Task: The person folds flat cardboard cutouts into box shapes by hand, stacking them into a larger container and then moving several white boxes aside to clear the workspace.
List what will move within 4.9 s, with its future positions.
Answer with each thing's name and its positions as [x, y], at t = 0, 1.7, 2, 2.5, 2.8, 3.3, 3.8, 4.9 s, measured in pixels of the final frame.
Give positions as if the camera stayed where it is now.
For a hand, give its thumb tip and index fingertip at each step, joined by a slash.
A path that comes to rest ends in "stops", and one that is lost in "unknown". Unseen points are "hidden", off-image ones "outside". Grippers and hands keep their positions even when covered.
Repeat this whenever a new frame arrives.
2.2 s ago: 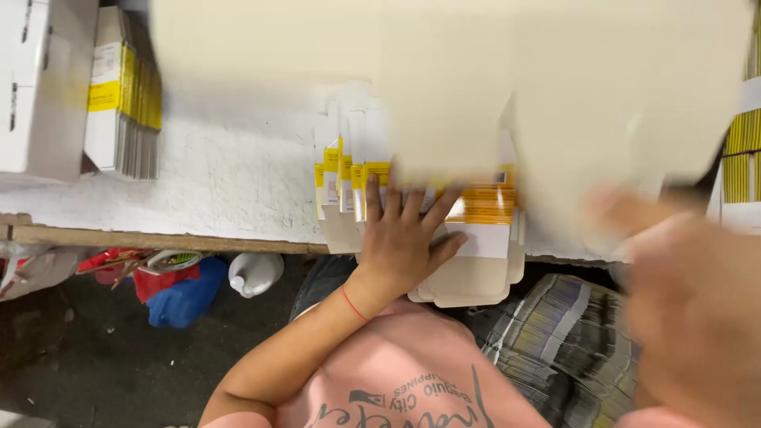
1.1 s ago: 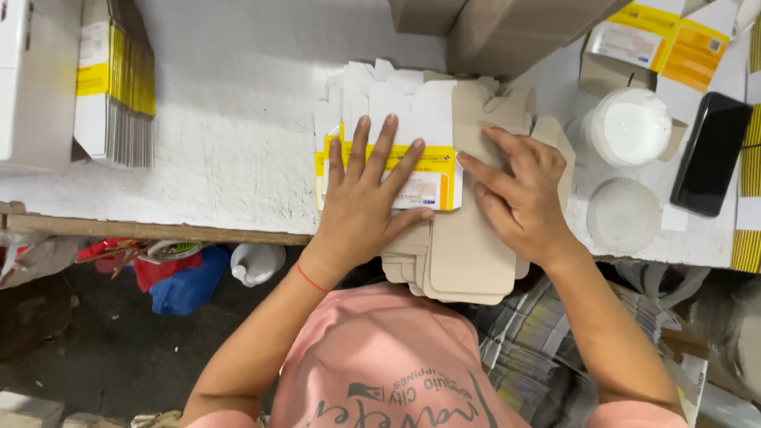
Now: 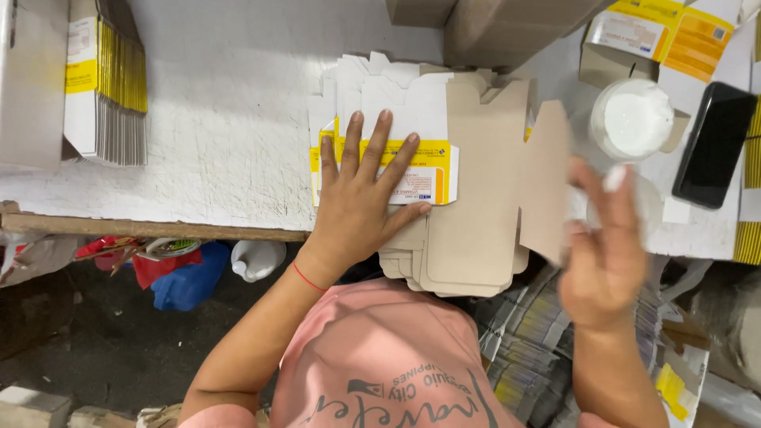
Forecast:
yellow and white cardboard box cutout: [455, 176] [440, 181] hidden hidden hidden hidden hidden hidden
yellow and white cardboard box cutout: hidden hidden [423, 208] [459, 193] [453, 190] [450, 190] [458, 188] [443, 186]
left hand: [428, 206]/[414, 136] [464, 226]/[455, 161] [454, 218]/[449, 159] [408, 210]/[405, 142] [435, 227]/[417, 147] [436, 227]/[416, 148] [435, 224]/[418, 146] [463, 241]/[465, 174]

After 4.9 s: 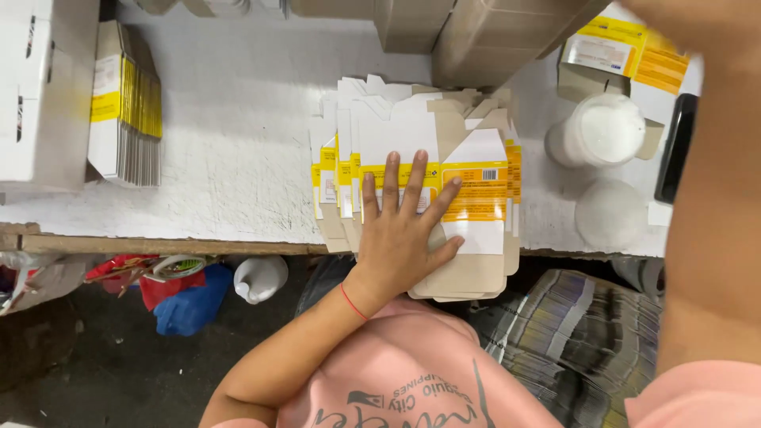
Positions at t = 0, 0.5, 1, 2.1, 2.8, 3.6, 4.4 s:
yellow and white cardboard box cutout: hidden hidden hidden [458, 180] [456, 180] [442, 188] [451, 185]
left hand: [459, 241]/[457, 177] [458, 240]/[456, 178] [459, 241]/[455, 181] [410, 201]/[399, 146] [428, 214]/[405, 145] [428, 218]/[411, 153] [429, 215]/[413, 152]

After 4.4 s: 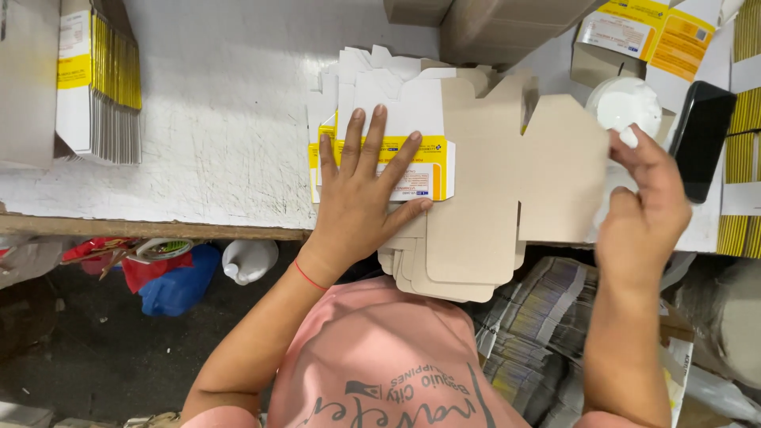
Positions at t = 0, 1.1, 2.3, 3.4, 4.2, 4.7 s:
yellow and white cardboard box cutout: [455, 172] [437, 177] hidden hidden hidden hidden
left hand: [431, 204]/[417, 135] [460, 225]/[458, 160] [426, 213]/[409, 138] [427, 209]/[416, 140] [463, 222]/[467, 161] [462, 225]/[464, 164]
right hand: [612, 197]/[624, 135] [676, 172]/[743, 93] [476, 204]/[472, 164] [607, 209]/[626, 152] [502, 169]/[563, 96] [592, 152]/outside

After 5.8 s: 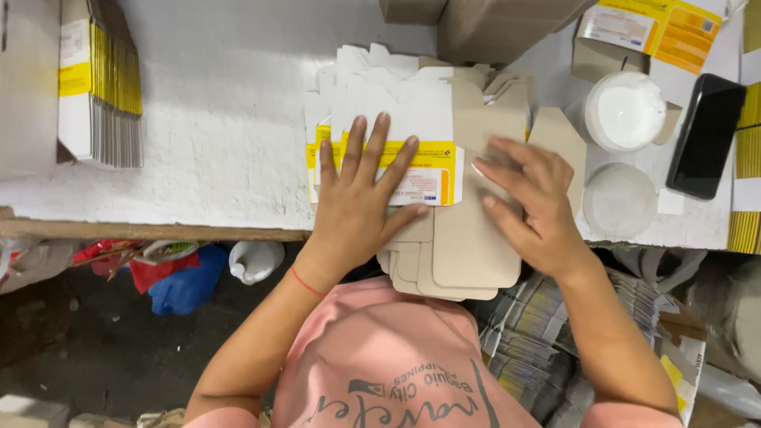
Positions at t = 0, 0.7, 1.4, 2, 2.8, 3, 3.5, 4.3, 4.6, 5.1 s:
yellow and white cardboard box cutout: hidden hidden hidden hidden hidden hidden [430, 181] [460, 187] [459, 183] [464, 180]
left hand: [428, 212]/[412, 139] [428, 214]/[418, 145] [428, 208]/[416, 141] [474, 231]/[479, 167] [469, 221]/[474, 166] [471, 222]/[477, 165] [438, 261]/[436, 214] [436, 216]/[422, 143] stops
right hand: [486, 204]/[484, 158] [485, 212]/[462, 186] [476, 209]/[501, 160] outside unknown

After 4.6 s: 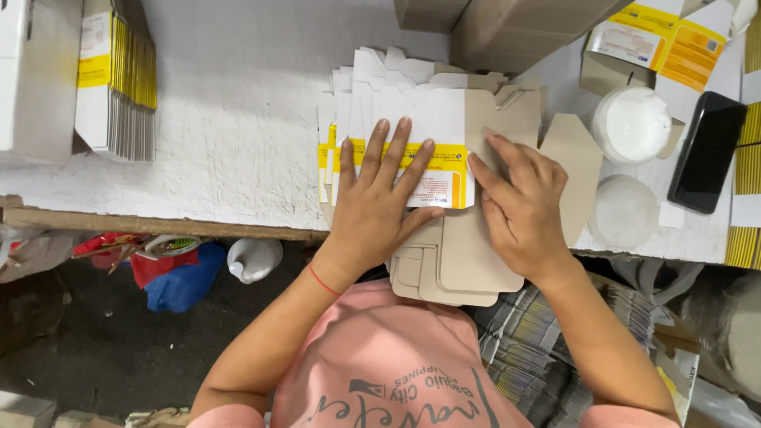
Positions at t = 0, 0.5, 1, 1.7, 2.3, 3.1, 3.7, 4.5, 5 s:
yellow and white cardboard box cutout: hidden hidden hidden hidden [428, 173] [472, 178] [476, 176] [450, 176] [460, 183]
left hand: [444, 214]/[429, 141] [442, 210]/[429, 139] [452, 208]/[443, 141] [479, 235]/[478, 170] [436, 247]/[432, 188] [447, 209]/[434, 138] [447, 207]/[433, 136] [464, 220]/[462, 155] [479, 228]/[481, 167]
right hand: [486, 198]/[470, 161] [633, 219]/[663, 156] [499, 208]/[520, 164] unknown

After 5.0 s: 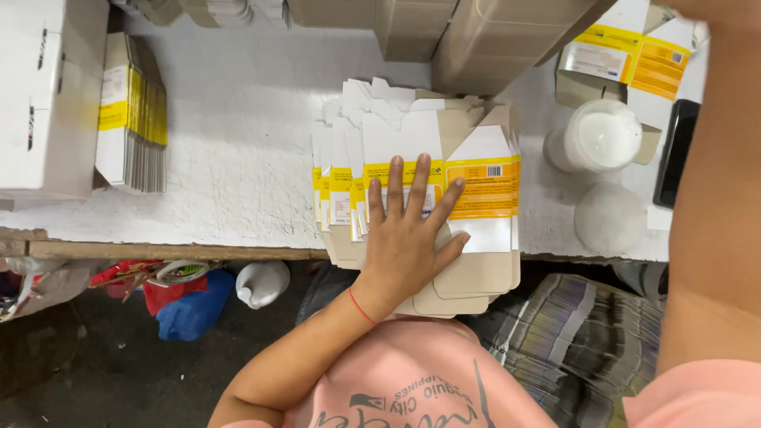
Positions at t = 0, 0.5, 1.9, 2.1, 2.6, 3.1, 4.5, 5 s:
yellow and white cardboard box cutout: hidden hidden [461, 188] [460, 186] [457, 185] [448, 191] [445, 190] [446, 197]
left hand: [464, 237]/[460, 180] [466, 235]/[460, 176] [419, 211]/[401, 155] [419, 209]/[402, 151] [434, 216]/[419, 154] [433, 219]/[418, 157] [446, 222]/[435, 164] [468, 242]/[463, 184]

